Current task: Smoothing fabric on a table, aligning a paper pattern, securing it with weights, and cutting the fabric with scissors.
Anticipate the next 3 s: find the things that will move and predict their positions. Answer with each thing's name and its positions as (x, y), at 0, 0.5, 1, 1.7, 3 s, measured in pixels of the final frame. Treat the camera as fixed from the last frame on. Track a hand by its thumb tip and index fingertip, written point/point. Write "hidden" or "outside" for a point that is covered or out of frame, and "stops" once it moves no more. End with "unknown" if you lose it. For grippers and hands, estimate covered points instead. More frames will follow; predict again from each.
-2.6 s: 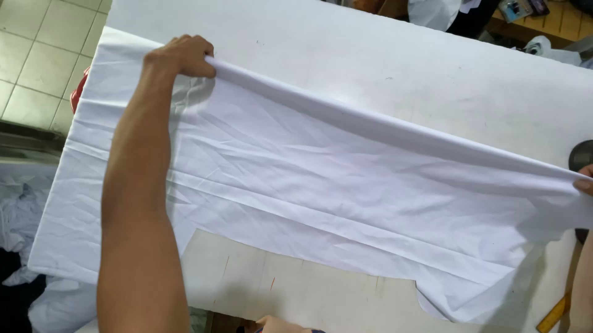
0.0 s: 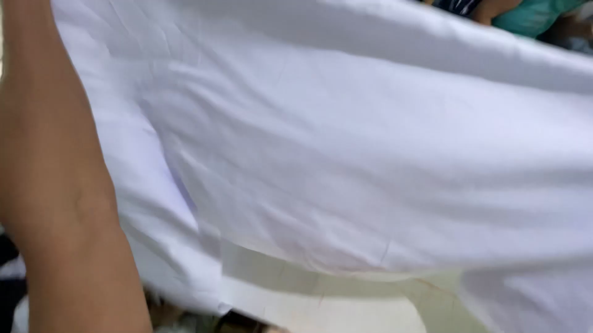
white fabric piece: hidden hidden (305, 165) (308, 203) (316, 208)

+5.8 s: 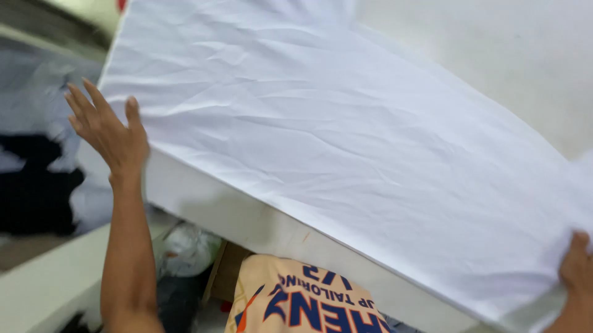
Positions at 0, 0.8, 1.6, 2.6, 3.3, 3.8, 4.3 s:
white fabric piece: (343, 148) (357, 129) stops
left hand: (140, 102)/(94, 84) (435, 273)/(460, 241) (427, 272)/(447, 237) (418, 288)/(445, 241) (417, 284)/(444, 238) (417, 288)/(445, 241) (410, 298)/(440, 254)
right hand: (578, 228)/outside outside (548, 299)/(582, 289) outside outside outside outside

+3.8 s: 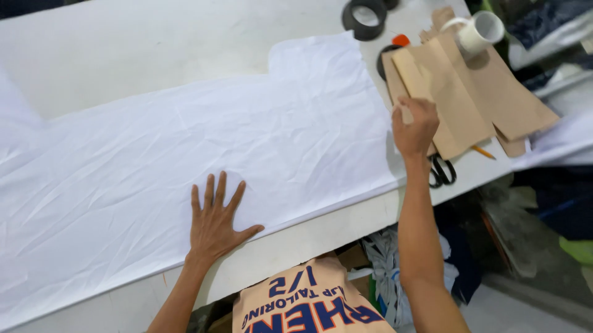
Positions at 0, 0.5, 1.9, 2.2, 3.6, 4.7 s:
black ring weight: (364, 17) (376, 17) outside outside stops
brown paper pattern: (443, 94) (443, 94) (443, 94) (443, 94) (443, 94) (273, 158)
left hand: (264, 228)/(245, 181) (259, 240)/(239, 192) (248, 196)/(246, 174) (247, 219)/(218, 184) (135, 254)/(124, 242) (194, 204)/(209, 184)
right hand: (398, 105)/(400, 97) (378, 35)/(386, 26) outside outside (434, 144)/(457, 129) (269, 223)/(276, 194)

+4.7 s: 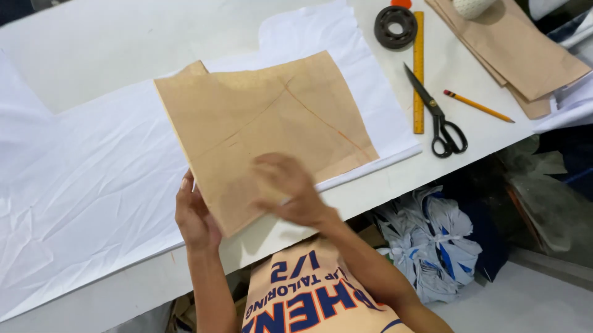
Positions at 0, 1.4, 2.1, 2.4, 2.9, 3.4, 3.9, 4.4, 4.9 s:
brown paper pattern: (264, 134) (142, 184) (70, 241) (88, 234) (98, 227) (94, 230) (90, 209) (235, 166) (231, 148)
left hand: (183, 184)/(198, 164) (61, 258)/(55, 249) outside outside outside outside outside (32, 250)/(13, 252) (61, 236)/(54, 231)
right hand: (254, 197)/(258, 167) (98, 266)/(81, 254) (202, 175)/(205, 170) (124, 258)/(125, 244) (92, 274)/(91, 257) (104, 278)/(93, 244) (111, 160)/(110, 155) (399, 125)/(388, 100) (381, 115)/(390, 121)

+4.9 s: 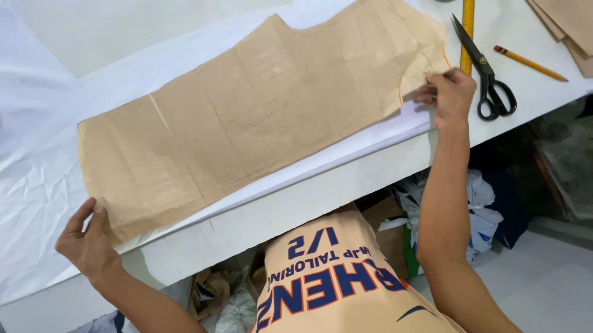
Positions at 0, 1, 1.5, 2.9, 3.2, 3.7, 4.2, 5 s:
brown paper pattern: (259, 116) (258, 127) (260, 132) (261, 133) (259, 132) (259, 133) (258, 132) (260, 137)
left hand: (102, 205)/(94, 200) (107, 223)/(85, 217) (86, 228)/(76, 220) (126, 226)/(106, 220) (125, 226)/(104, 219) (120, 224)/(100, 218) (120, 225)/(101, 219) (113, 228)/(93, 224)
right hand: (426, 74)/(436, 81) (443, 99)/(442, 103) (440, 105)/(438, 110) (393, 132)/(403, 117) (395, 124)/(411, 103) (387, 127)/(419, 85) (389, 129)/(420, 84) (393, 134)/(421, 90)

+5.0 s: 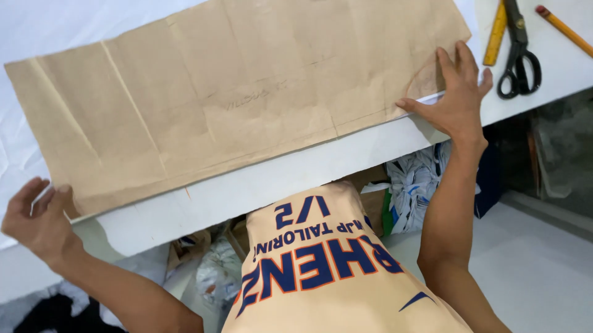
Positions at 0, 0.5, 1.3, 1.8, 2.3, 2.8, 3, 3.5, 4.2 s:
brown paper pattern: (241, 93) (244, 96) (222, 103) (224, 100) (233, 96) (225, 95) (224, 95) (228, 92) (231, 91)
left hand: (65, 188)/(37, 183) (67, 191)/(43, 183) (68, 196)/(50, 187) (108, 208)/(91, 217) (114, 204)/(98, 210) (113, 207)/(93, 215) stops

